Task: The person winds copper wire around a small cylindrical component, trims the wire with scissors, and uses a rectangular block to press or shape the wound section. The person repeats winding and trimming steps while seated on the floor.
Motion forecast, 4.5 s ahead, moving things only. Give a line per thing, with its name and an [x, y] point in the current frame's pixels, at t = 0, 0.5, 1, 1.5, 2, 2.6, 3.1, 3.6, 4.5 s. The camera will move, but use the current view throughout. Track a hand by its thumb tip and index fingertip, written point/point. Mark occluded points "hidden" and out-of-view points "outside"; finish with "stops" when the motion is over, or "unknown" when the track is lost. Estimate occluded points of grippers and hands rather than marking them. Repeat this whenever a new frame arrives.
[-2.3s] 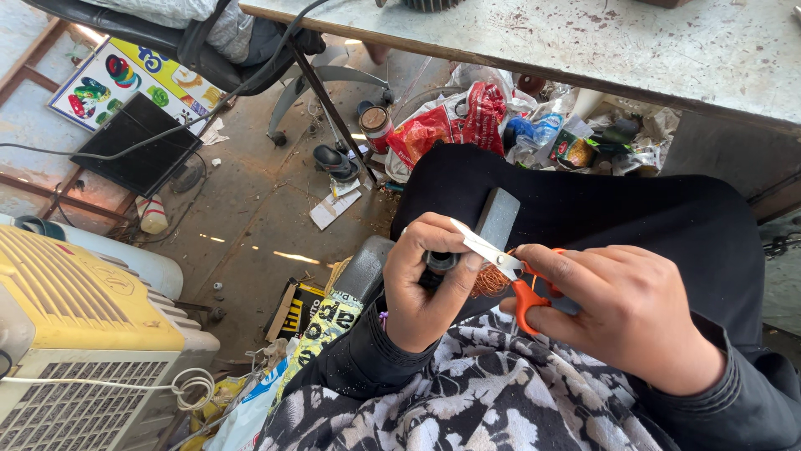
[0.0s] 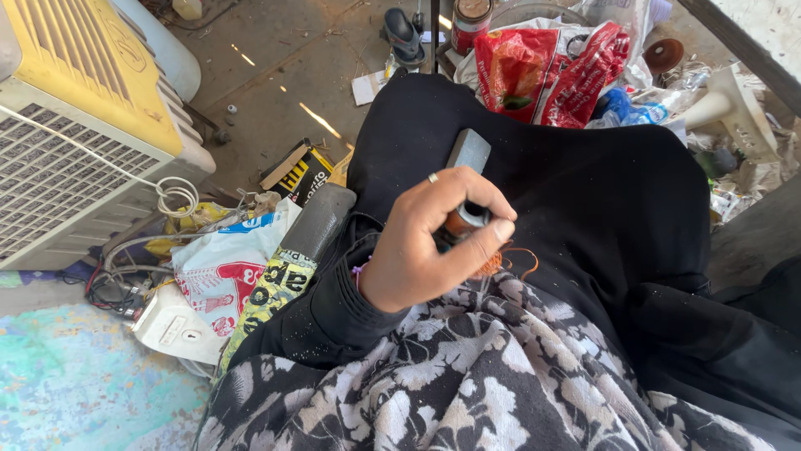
copper coil component with green circuit board: [463, 219] [452, 204] [455, 192] [429, 173] [461, 186] [476, 201] [467, 204] [432, 166] [624, 306]
tangled copper wire bundle: [491, 264] [491, 264] [491, 264] [497, 279] [539, 288] [507, 276] hidden hidden [581, 308]
left hand: [504, 227]/[497, 219] [489, 214]/[484, 206] [422, 173]/[472, 151] [443, 179]/[426, 124] [457, 198]/[468, 135] [474, 217]/[488, 149] [452, 209]/[464, 162] [423, 127]/[408, 110] [601, 349]/[663, 286]

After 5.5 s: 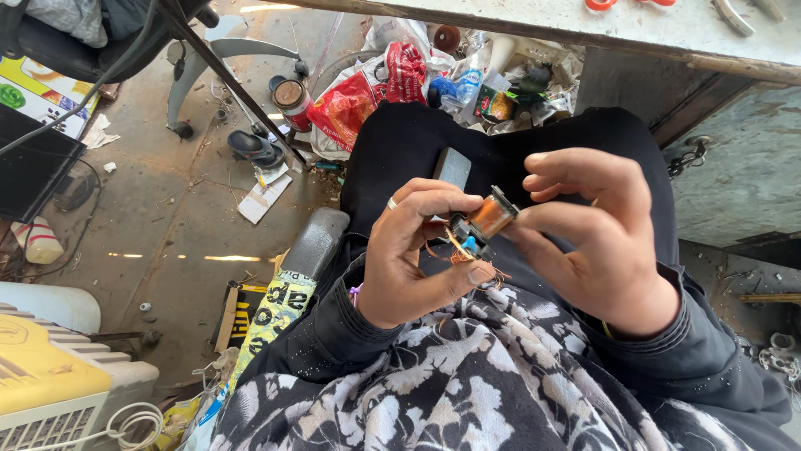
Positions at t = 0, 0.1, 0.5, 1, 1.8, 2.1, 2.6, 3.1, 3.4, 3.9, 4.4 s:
copper coil component with green circuit board: [483, 223] [483, 222] [478, 220] [477, 220] [478, 220] [479, 220] [473, 219] [458, 226] [459, 245] [458, 255] [459, 234]
tangled copper wire bundle: [491, 276] [491, 276] [491, 276] [491, 276] [491, 276] [491, 276] [496, 257] [501, 239] [512, 255] [513, 271] hidden
left hand: [488, 271]/[473, 200] [487, 270]/[471, 202] [486, 268]/[467, 202] [474, 263]/[463, 205] [455, 250]/[457, 184] [444, 242]/[462, 182] [476, 262]/[464, 178] [453, 244]/[455, 196] [447, 260]/[455, 219] [452, 275]/[453, 226] [440, 246]/[457, 200]
right hand: [499, 227]/[526, 206] [499, 225]/[517, 213] [501, 227]/[506, 218] [499, 218]/[515, 210] [502, 227]/[508, 209] [504, 233]/[507, 218] [484, 245]/[503, 214] [465, 243]/[483, 228] [465, 264]/[492, 226] [460, 279]/[490, 256] [492, 245]/[487, 214]

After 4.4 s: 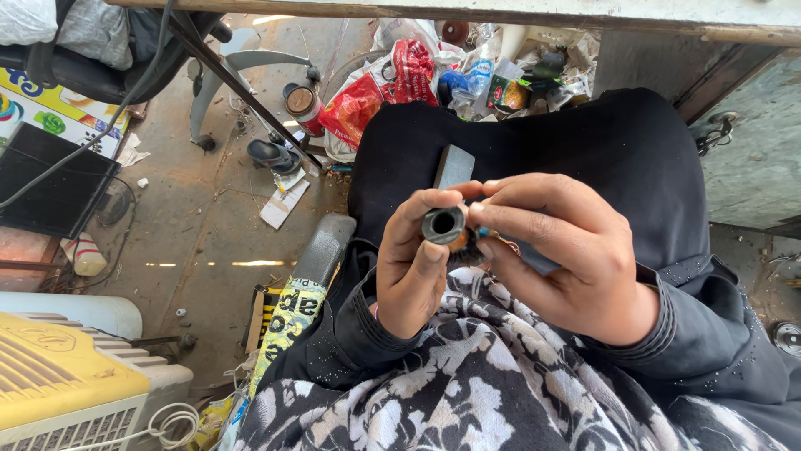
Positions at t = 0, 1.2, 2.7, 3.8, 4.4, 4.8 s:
copper coil component with green circuit board: [453, 232] [467, 237] [452, 215] [453, 226] [454, 232] [450, 233]
tangled copper wire bundle: hidden [507, 270] [496, 233] [498, 234] [498, 244] [497, 250]
left hand: [434, 245]/[451, 197] [449, 210]/[456, 194] [442, 236]/[439, 201] [446, 250]/[441, 220] [450, 259]/[442, 228] [447, 259]/[441, 226]
right hand: [488, 241]/[478, 210] [487, 238]/[478, 201] [462, 231]/[483, 211] [460, 241]/[485, 218] [455, 240]/[475, 232] [455, 244]/[477, 229]

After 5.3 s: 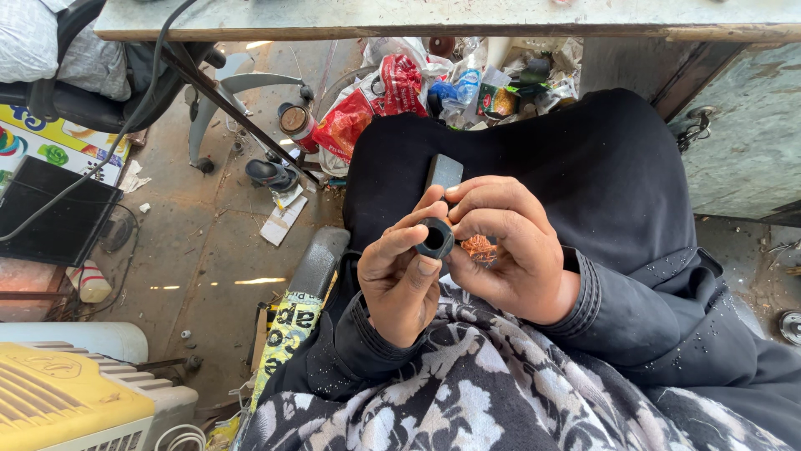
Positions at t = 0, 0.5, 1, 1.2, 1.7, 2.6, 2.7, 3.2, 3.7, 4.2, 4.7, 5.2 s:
copper coil component with green circuit board: [436, 238] [433, 225] [459, 243] [464, 214] [440, 212] [441, 224] [446, 226] [438, 217] [433, 216] [445, 227] [431, 224] [420, 228]
tangled copper wire bundle: [477, 247] hidden hidden hidden [411, 264] stops
left hand: [431, 262]/[423, 232] [416, 230]/[405, 182] [435, 218]/[455, 195] [467, 255]/[457, 185] [456, 251]/[432, 183] [453, 257]/[435, 193] [457, 258]/[437, 195] [420, 248]/[422, 179] [450, 232]/[424, 194] [467, 238]/[443, 210] [451, 232]/[444, 200] [437, 239]/[401, 195]
right hand: [439, 250]/[458, 230] [452, 247]/[441, 206] [479, 250]/[449, 224] [490, 216]/[474, 196] [475, 222]/[462, 198] [472, 240]/[470, 221] [476, 234]/[473, 219] [474, 250]/[464, 199] [503, 142]/[511, 101] outside [606, 4]/outside [635, 17]/outside

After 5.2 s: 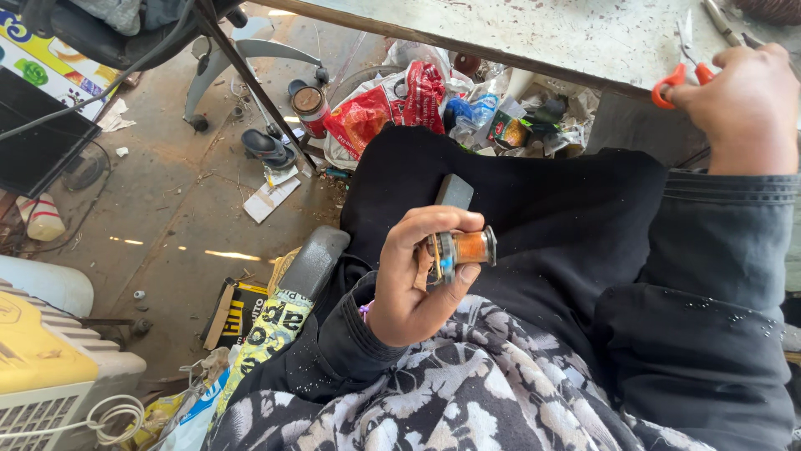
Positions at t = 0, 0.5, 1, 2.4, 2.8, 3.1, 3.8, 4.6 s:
orange-handled scissors: [685, 69] [666, 94] [476, 205] [462, 244] [462, 238] [460, 230] [458, 239] [473, 246]
copper coil component with green circuit board: [458, 251] [417, 209] [396, 184] [412, 209] [403, 200] [398, 192] [388, 174] [423, 192]
tangled copper wire bundle: [447, 287] [447, 287] [432, 285] hidden hidden hidden [409, 278] hidden
left hand: [471, 265]/[448, 215] [409, 205]/[415, 194] [364, 183]/[389, 174] [424, 222]/[412, 191] [412, 213]/[406, 181] [408, 205]/[400, 175] [372, 182]/[383, 157] [440, 208]/[417, 156]
right hand: [669, 89]/[725, 65] [665, 124]/[670, 95] [481, 233]/[471, 188] [462, 290]/[461, 221] [462, 279]/[464, 217] [462, 263]/[468, 210] [459, 281]/[471, 209] [468, 287]/[471, 226]

